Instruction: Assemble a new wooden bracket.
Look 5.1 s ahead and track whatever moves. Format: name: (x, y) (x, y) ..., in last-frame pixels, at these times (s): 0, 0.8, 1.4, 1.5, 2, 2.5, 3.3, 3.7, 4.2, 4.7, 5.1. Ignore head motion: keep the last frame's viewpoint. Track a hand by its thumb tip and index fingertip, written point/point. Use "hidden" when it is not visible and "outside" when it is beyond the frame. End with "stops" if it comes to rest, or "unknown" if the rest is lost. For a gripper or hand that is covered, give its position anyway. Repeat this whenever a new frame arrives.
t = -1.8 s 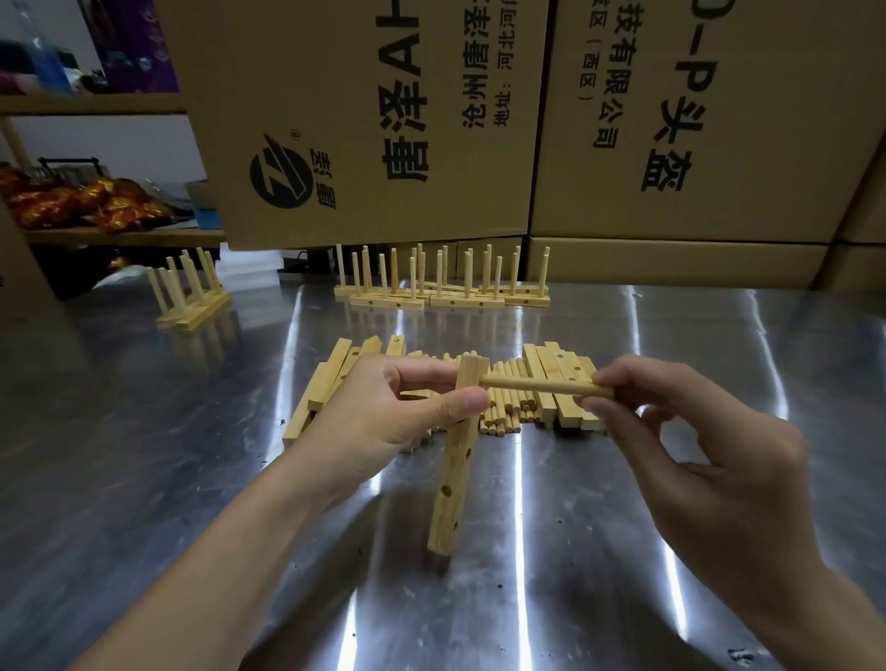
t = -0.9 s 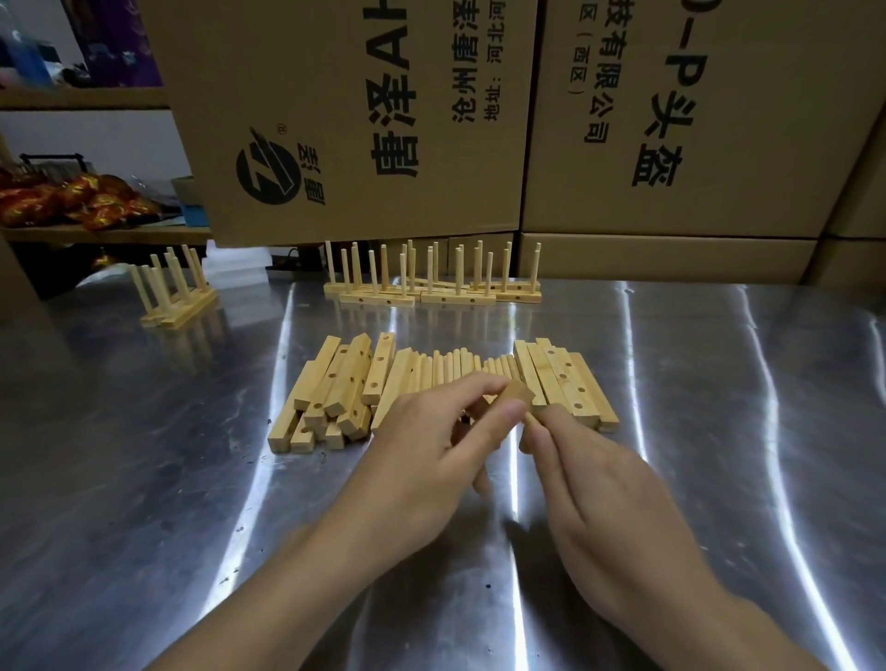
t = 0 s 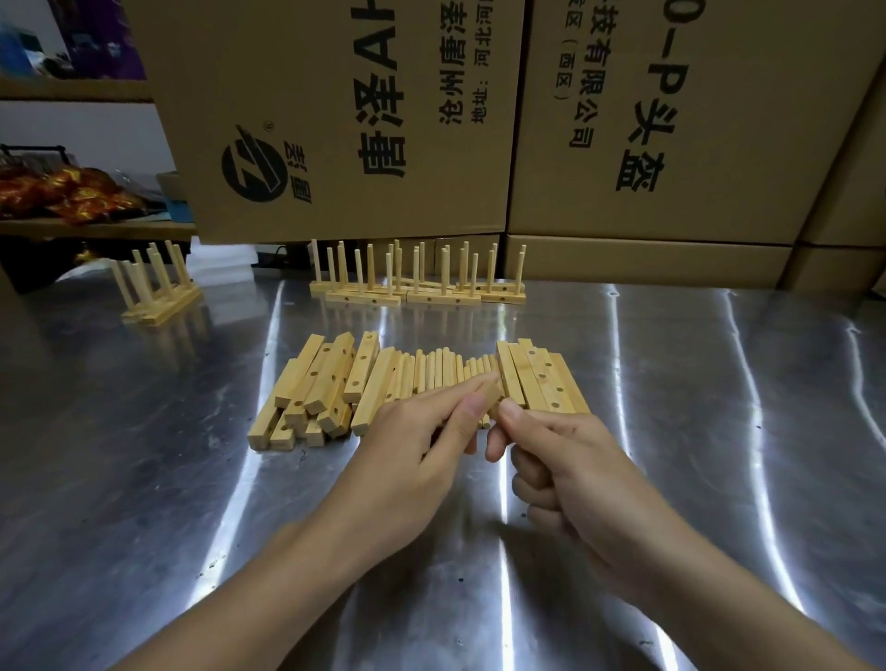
wooden bar with drilled holes: (478, 408) (282, 376) (312, 385) (333, 391) (381, 417) (407, 431) (418, 442) (414, 452) (352, 417) (313, 392) (325, 394)
round wooden dowel: (505, 419) (265, 277) (312, 287) (341, 293) (411, 320) (468, 344) (492, 371) (491, 395) (402, 320) (301, 293) (317, 297)
round wooden dowel: hidden hidden (441, 342) (445, 357) (457, 429) (461, 436) (448, 439) (447, 453) (409, 388) (322, 336) (342, 340)
left hand: (481, 399)/(500, 371) (253, 315)/(290, 304) (291, 322)/(332, 318) (317, 328)/(355, 326) (375, 342)/(413, 352) (404, 347)/(455, 365) (432, 359)/(460, 375) (421, 356)/(478, 397) (336, 319)/(369, 355) (281, 322)/(325, 343) (294, 327)/(335, 348)
right hand: (508, 401)/(502, 457) (459, 389)/(460, 388) (483, 331)/(472, 325) (495, 349)/(480, 340) (455, 436)/(459, 430) (449, 434)/(435, 440) (452, 436)/(453, 451) (448, 436)/(458, 496) (495, 392)/(507, 443) (478, 406)/(490, 406) (464, 409)/(477, 404)

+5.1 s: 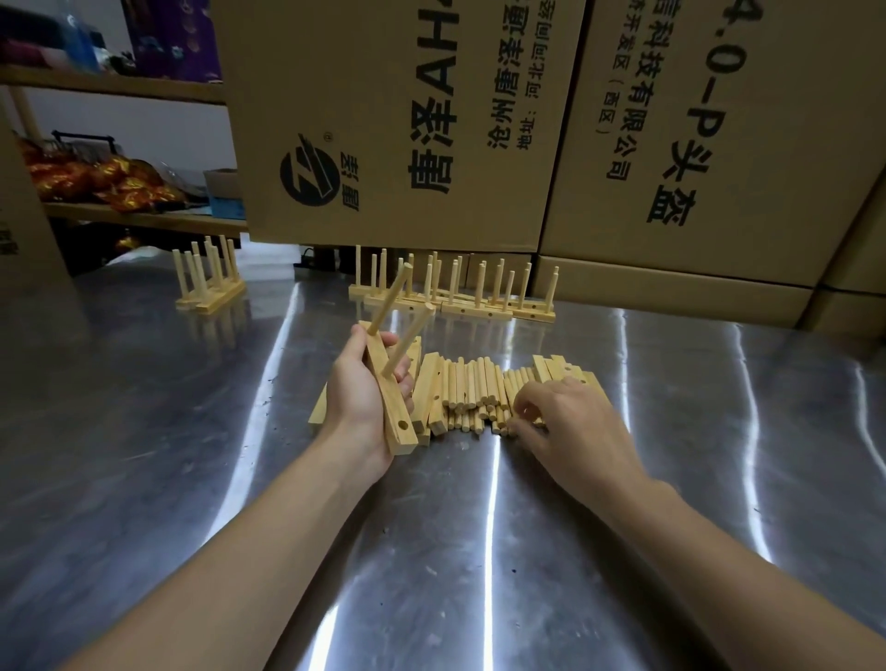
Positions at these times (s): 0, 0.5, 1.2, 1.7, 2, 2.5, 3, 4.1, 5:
wooden bar with drilled holes: (388, 389) (400, 397) (393, 401) (428, 424) (420, 407) (442, 410) (462, 420) (435, 420) (464, 358)
round wooden dowel: (389, 299) (393, 313) (383, 303) (429, 309) (453, 318) (505, 342) (534, 363) (476, 327) (427, 286)
round wooden dowel: (407, 340) (398, 341) (388, 332) (431, 350) (466, 364) (504, 406) (524, 429) (486, 394) (482, 305)
round wooden dowel: hidden (499, 404) (493, 413) (511, 442) (496, 454) (492, 478) (483, 491) (487, 465) (536, 324)
left hand: (364, 324)/(401, 347) (398, 345)/(423, 354) (385, 343)/(410, 357) (423, 347)/(453, 367) (414, 335)/(451, 353) (458, 331)/(489, 363) (477, 341)/(512, 360) (421, 325)/(455, 337) (411, 325)/(425, 314)
right hand: (509, 414)/(521, 412) (544, 423)/(546, 407) (534, 430)/(542, 418) (503, 450)/(496, 437) (500, 460)/(479, 458) (486, 486)/(475, 479) (481, 479)/(488, 521) (514, 453)/(503, 422) (509, 402)/(516, 376)

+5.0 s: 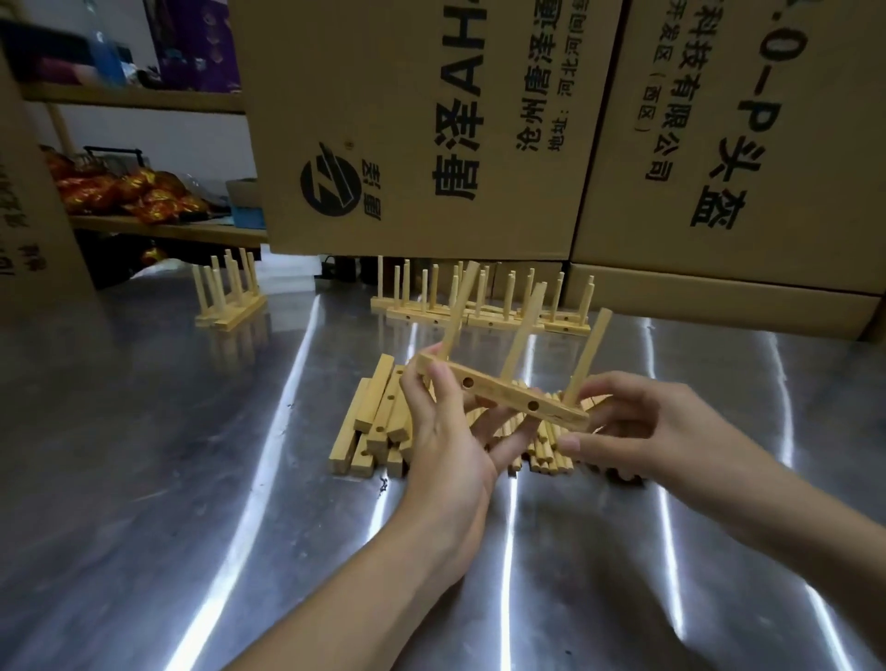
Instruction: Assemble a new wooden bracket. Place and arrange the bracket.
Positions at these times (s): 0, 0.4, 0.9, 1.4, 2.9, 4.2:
wooden bar with drilled holes: (503, 393) (524, 302) hidden hidden (484, 329) (484, 329)
round wooden dowel: (460, 310) (487, 249) hidden hidden (455, 297) (455, 297)
round wooden dowel: (523, 332) (536, 259) hidden hidden (487, 302) (487, 302)
round wooden dowel: (587, 356) (585, 270) hidden hidden (517, 305) (517, 305)
left hand: (443, 358)/(459, 344) (532, 407)/(527, 416) unknown
right hand: (559, 449)/(564, 415) (570, 323)/(567, 319) unknown

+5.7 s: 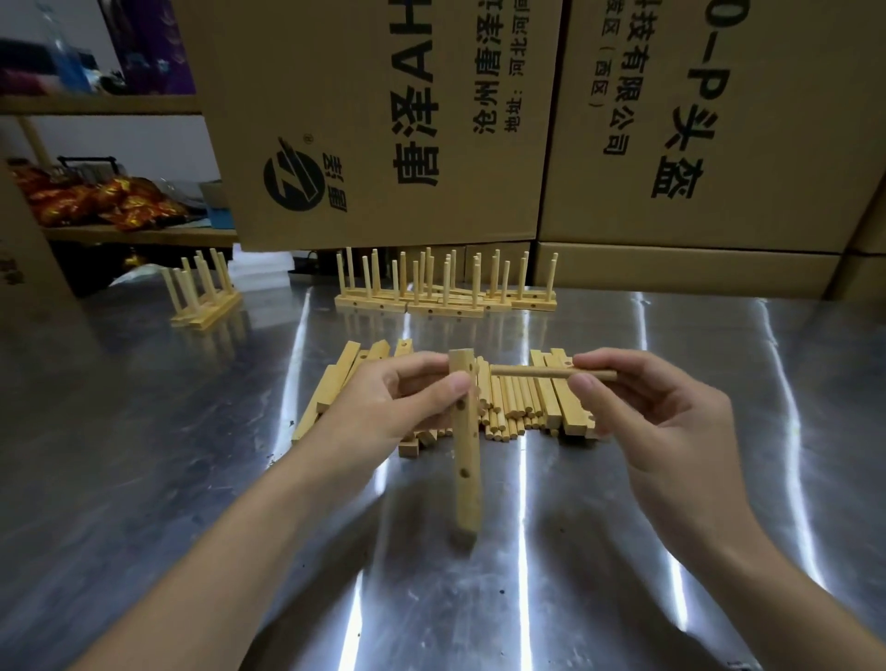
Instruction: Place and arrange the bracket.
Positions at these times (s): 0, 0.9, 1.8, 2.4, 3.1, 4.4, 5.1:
wooden bar with drilled holes: (467, 441) (457, 434) (520, 415) (514, 416) (519, 418) (368, 355) (420, 409)
round wooden dowel: (552, 372) (532, 393) (540, 412) (547, 412) (532, 417) (422, 315) (475, 332)
left hand: (462, 381)/(477, 383) (474, 383)/(486, 357) (532, 422)/(523, 353) (517, 416)/(529, 355) (514, 421)/(508, 359) (364, 337)/(357, 295) (479, 387)/(460, 359)
right hand: (584, 381)/(580, 362) (566, 392)/(562, 434) (549, 405)/(559, 445) (547, 398)/(531, 439) (514, 439)/(540, 451) (526, 417)/(534, 406) (583, 384)/(572, 364)

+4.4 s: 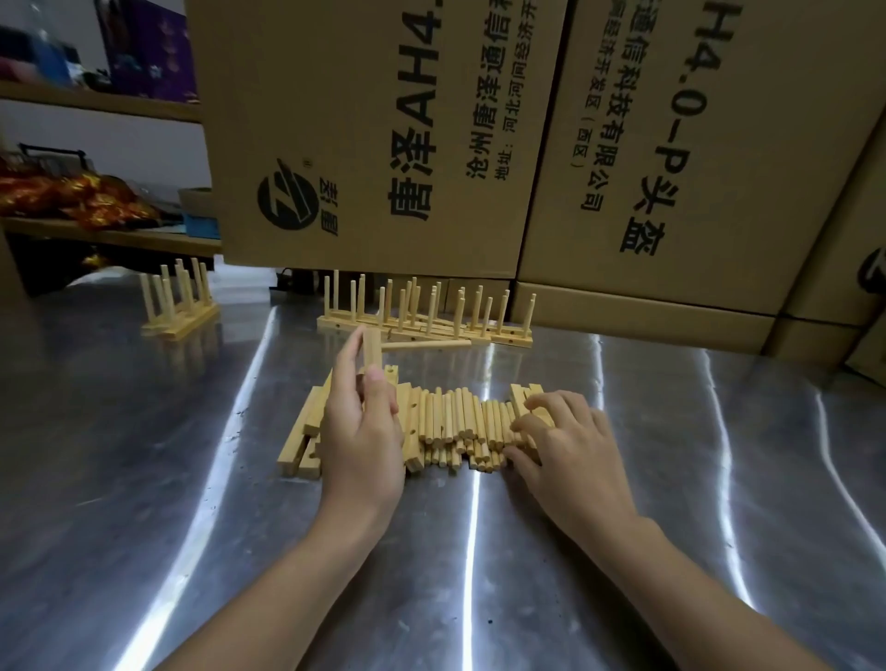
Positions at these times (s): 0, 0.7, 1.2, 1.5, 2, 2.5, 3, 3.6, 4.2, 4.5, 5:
wooden bar with drilled holes: (374, 380) (418, 435) (421, 436) (429, 444) (454, 457) (463, 466) (482, 457) (474, 452) (468, 460) (481, 488) (475, 573)
round wooden dowel: (425, 344) (475, 364) (481, 375) (487, 372) (517, 382) (541, 414) (558, 442) (543, 434) (523, 421) (516, 426) (494, 484)
round wooden dowel: hidden (521, 418) (528, 426) (507, 437) (517, 447) (522, 481) (505, 483) (494, 478) (491, 472) (499, 476) (477, 537)
left hand: (369, 362)/(362, 321) (478, 418)/(456, 389) (475, 423)/(456, 391) (429, 392)/(470, 400) (454, 402)/(500, 415) (472, 408)/(511, 423) (491, 417)/(516, 448) (475, 413)/(513, 433) (463, 409)/(493, 442) (467, 406)/(492, 428) (458, 408)/(487, 378)
right hand: (510, 449)/(517, 439) (572, 420)/(564, 401) (553, 429)/(552, 416) (536, 445)/(537, 425) (524, 437)/(507, 447) (496, 480)/(507, 482) (506, 467)/(514, 526) (495, 470)/(503, 521) (475, 511)/(464, 464) (491, 484)/(507, 500) (483, 568)/(496, 571)

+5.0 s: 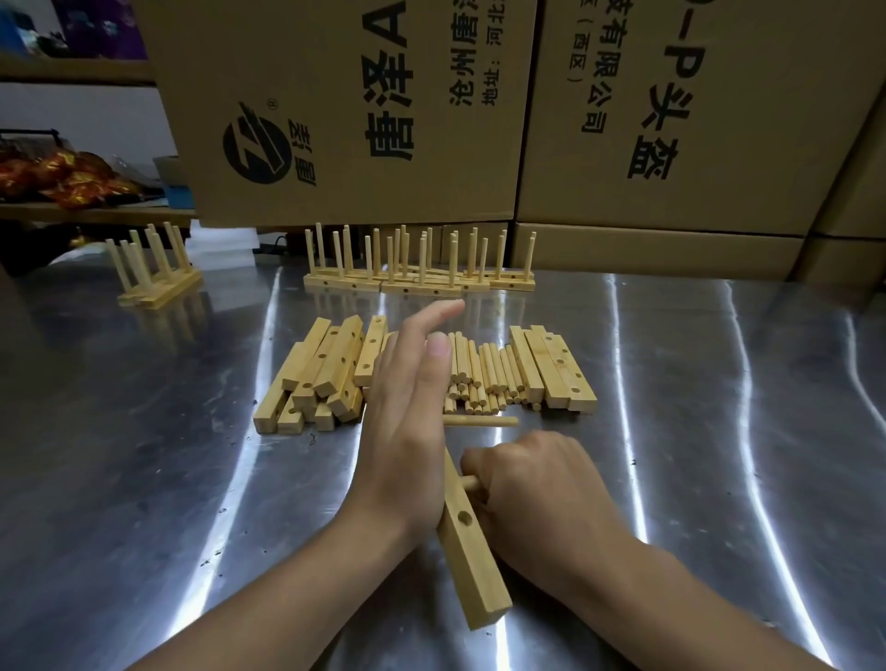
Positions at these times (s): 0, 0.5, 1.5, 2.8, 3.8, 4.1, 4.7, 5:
wooden bar with drilled holes: (461, 519) (474, 513) (496, 521) (399, 362) (390, 356) (381, 357) (396, 358) (402, 355)
round wooden dowel: (480, 421) (487, 408) (478, 426) (409, 268) (381, 257) (374, 258) (421, 263) (447, 272)
round wooden dowel: (472, 483) (483, 473) hidden (438, 322) (399, 293) (394, 299) (442, 318) (464, 336)
round wooden dowel: hidden hidden hidden hidden (468, 373) (474, 368) (475, 382) (465, 409)
left hand: (431, 337)/(467, 304) (431, 327)/(469, 304) (436, 357)/(481, 369) (366, 328)/(412, 364) (370, 321)/(418, 349) (366, 323)/(403, 344) (381, 318)/(424, 350) (386, 315)/(423, 347)
right hand: (481, 515)/(493, 516) (468, 479)/(498, 501) (496, 498)/(517, 526) (506, 375)/(510, 373) (522, 385)/(517, 370) (528, 384)/(522, 368) (514, 393)/(497, 377) (499, 413)/(485, 399)

